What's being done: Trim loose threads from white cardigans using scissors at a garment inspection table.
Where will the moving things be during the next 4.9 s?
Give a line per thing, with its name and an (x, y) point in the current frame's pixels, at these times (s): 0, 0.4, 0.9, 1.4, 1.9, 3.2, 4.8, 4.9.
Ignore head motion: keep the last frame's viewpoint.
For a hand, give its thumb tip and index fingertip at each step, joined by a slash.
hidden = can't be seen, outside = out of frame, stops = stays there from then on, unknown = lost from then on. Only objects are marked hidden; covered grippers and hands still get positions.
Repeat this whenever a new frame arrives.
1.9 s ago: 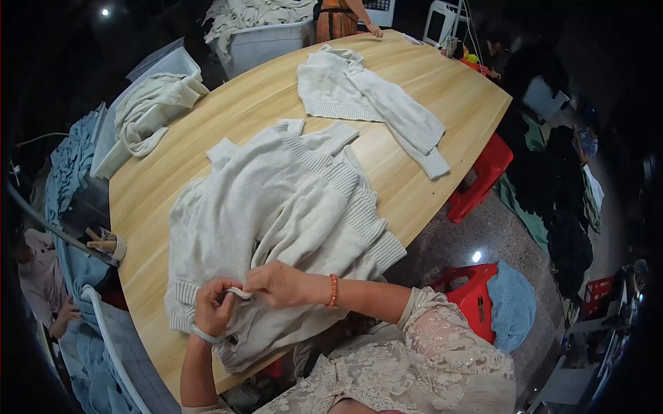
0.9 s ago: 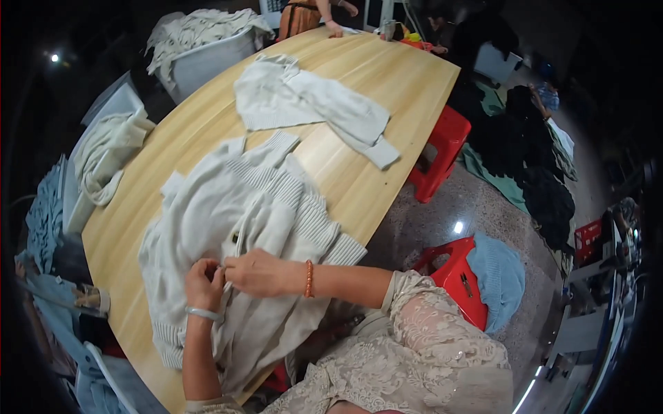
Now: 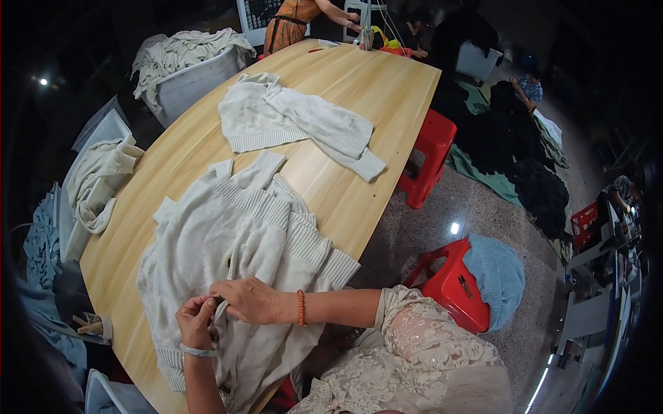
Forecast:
white buttoned knit cardigan: (226, 269) (225, 271) (225, 278) (218, 284) (217, 289) (224, 278) (226, 285) (226, 286)
left hand: (211, 299)/(211, 298) (212, 300)/(212, 298) (209, 303)/(212, 302) (225, 318)/(223, 302) (220, 312)/(223, 304) (233, 302)/(227, 296) (229, 315)/(236, 308) (228, 315)/(236, 308)
right hand: (230, 308)/(221, 295) (232, 313)/(221, 296) (230, 318)/(219, 301) (239, 304)/(224, 296) (239, 298)/(222, 298) (253, 319)/(248, 310) (256, 305)/(249, 304) (257, 306)/(250, 304)

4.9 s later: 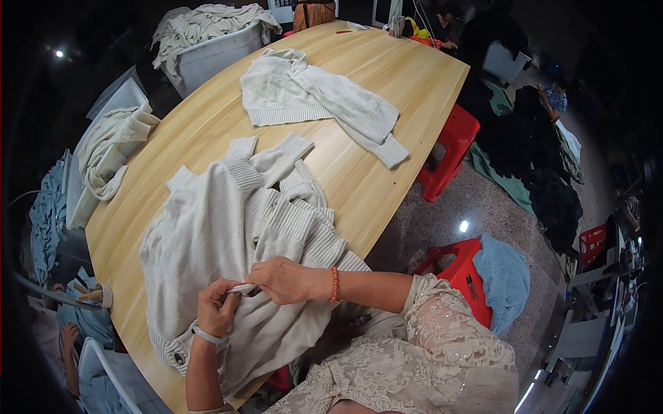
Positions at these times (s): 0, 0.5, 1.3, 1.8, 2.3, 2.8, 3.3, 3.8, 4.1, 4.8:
white buttoned knit cardigan: (233, 264) (235, 265) (233, 276) (241, 268) (246, 269) (245, 272) (251, 260) (244, 258) stops
left hand: (233, 294)/(241, 287) (237, 293)/(243, 288) (248, 269)/(246, 259) (268, 251)/(262, 251) (270, 265)/(271, 255) (265, 265)/(270, 258) (258, 263)/(252, 260) (280, 231)/(276, 223) (286, 224)/(285, 225) (285, 223)/(285, 225)
right hand: (263, 287)/(257, 285) (260, 293)/(252, 290) (292, 259)/(286, 254) (281, 265)/(275, 255) (284, 267)/(276, 247) (292, 259)/(279, 255) (307, 246)/(304, 239) (305, 241)/(304, 233) (298, 241)/(295, 231) (301, 240)/(294, 217)

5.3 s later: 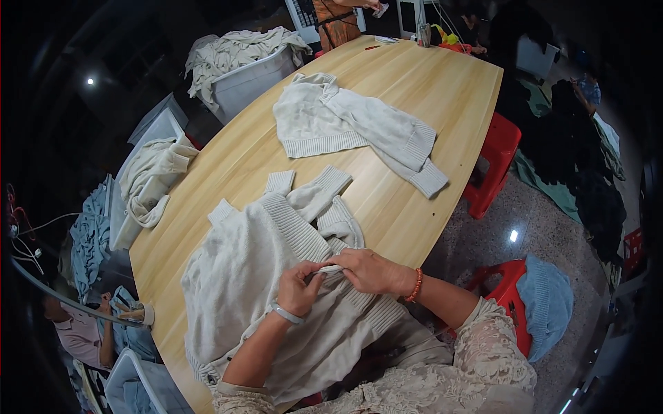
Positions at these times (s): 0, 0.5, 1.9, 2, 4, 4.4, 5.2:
white buttoned knit cardigan: (278, 290) (279, 289) (273, 308) (267, 314) (316, 167) (133, 215) (133, 215)
left hand: (321, 276)/(324, 266) (317, 276)/(322, 269) (244, 327)/(244, 323) (241, 325)/(238, 323) (217, 126)/(231, 126) (153, 252)/(157, 238) (221, 360)/(206, 347)
right hand: (342, 271)/(328, 261) (344, 269)/(331, 265) (335, 243)/(336, 228) (331, 277)/(319, 245) (425, 164)/(420, 159) (385, 228)/(379, 216) (312, 281)/(298, 270)

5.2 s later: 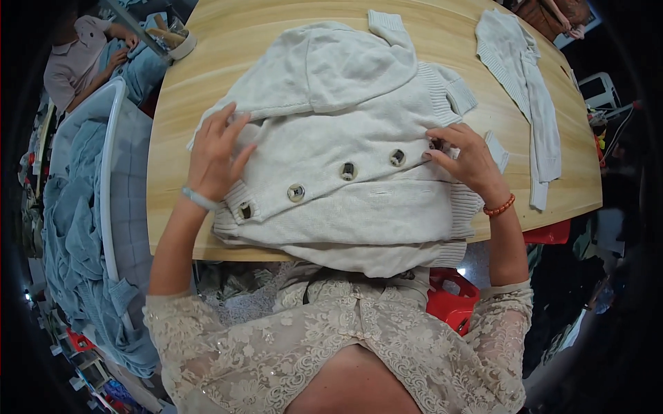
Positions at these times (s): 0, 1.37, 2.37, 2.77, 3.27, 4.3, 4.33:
white buttoned knit cardigan: (337, 155) (355, 157) (338, 152) (336, 145) (350, 142) (358, 137) (360, 138)
left hand: (247, 145)/(246, 117) (215, 204)/(209, 172) (250, 223)/(233, 190) (241, 238)/(237, 229) (243, 202)/(245, 192) (237, 217)/(242, 208) (237, 219)/(243, 209)
right hand: (433, 157)/(431, 135) (469, 197)/(473, 180) (287, 221)/(272, 194) (264, 234)/(260, 222) (260, 238)/(262, 225) (257, 228)/(255, 206) (257, 227)/(256, 206)

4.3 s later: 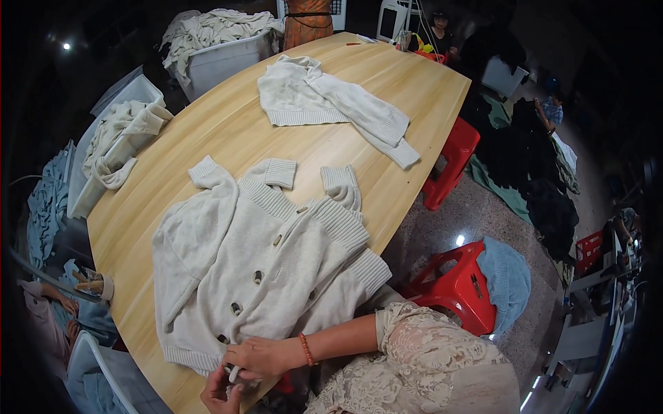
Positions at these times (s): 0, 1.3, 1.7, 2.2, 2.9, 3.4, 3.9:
white buttoned knit cardigan: (259, 264) (255, 265) (255, 266) (256, 266) (256, 268) (258, 264) (246, 280)
left hand: (228, 380)/(227, 372) (220, 379)/(223, 371) (229, 383)/(227, 369) (229, 382)/(224, 373) (222, 381)/(223, 376) (217, 381)/(219, 378) (253, 369)/(241, 355)
right hand: (245, 376)/(230, 364) (246, 381)/(234, 370) (245, 377)/(234, 365) (246, 377)/(237, 366) (243, 371)/(238, 368) (247, 366)/(244, 357) (259, 358)/(251, 352)

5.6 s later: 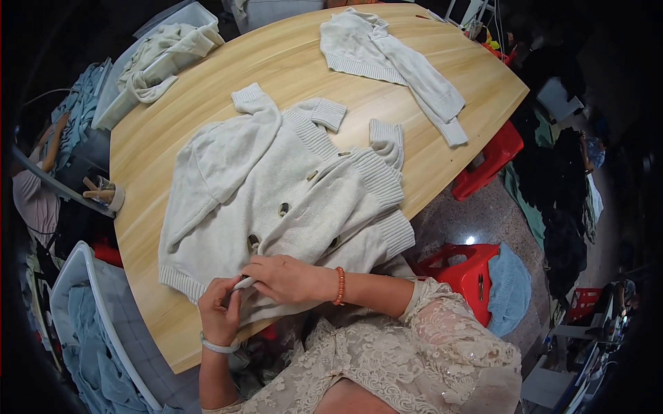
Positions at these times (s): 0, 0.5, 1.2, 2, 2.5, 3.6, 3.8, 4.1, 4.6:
white buttoned knit cardigan: (278, 202) (279, 203) (266, 211) (273, 199) (275, 200) (275, 204) (276, 205) (276, 201) (276, 199)
left hand: (236, 294)/(237, 281) (233, 293)/(237, 286) (244, 259)/(242, 246) (263, 250)/(260, 249) (266, 262)/(265, 250) (254, 271)/(255, 264) (258, 250)/(256, 239) (286, 225)/(283, 212) (292, 219)/(292, 216)
right hand: (259, 286)/(246, 273) (263, 290)/(250, 284) (286, 261)/(279, 255) (281, 265)/(277, 257) (277, 263)/(271, 244) (299, 246)/(297, 239) (318, 224)/(310, 220) (314, 233)/(309, 227) (307, 235)/(302, 217)

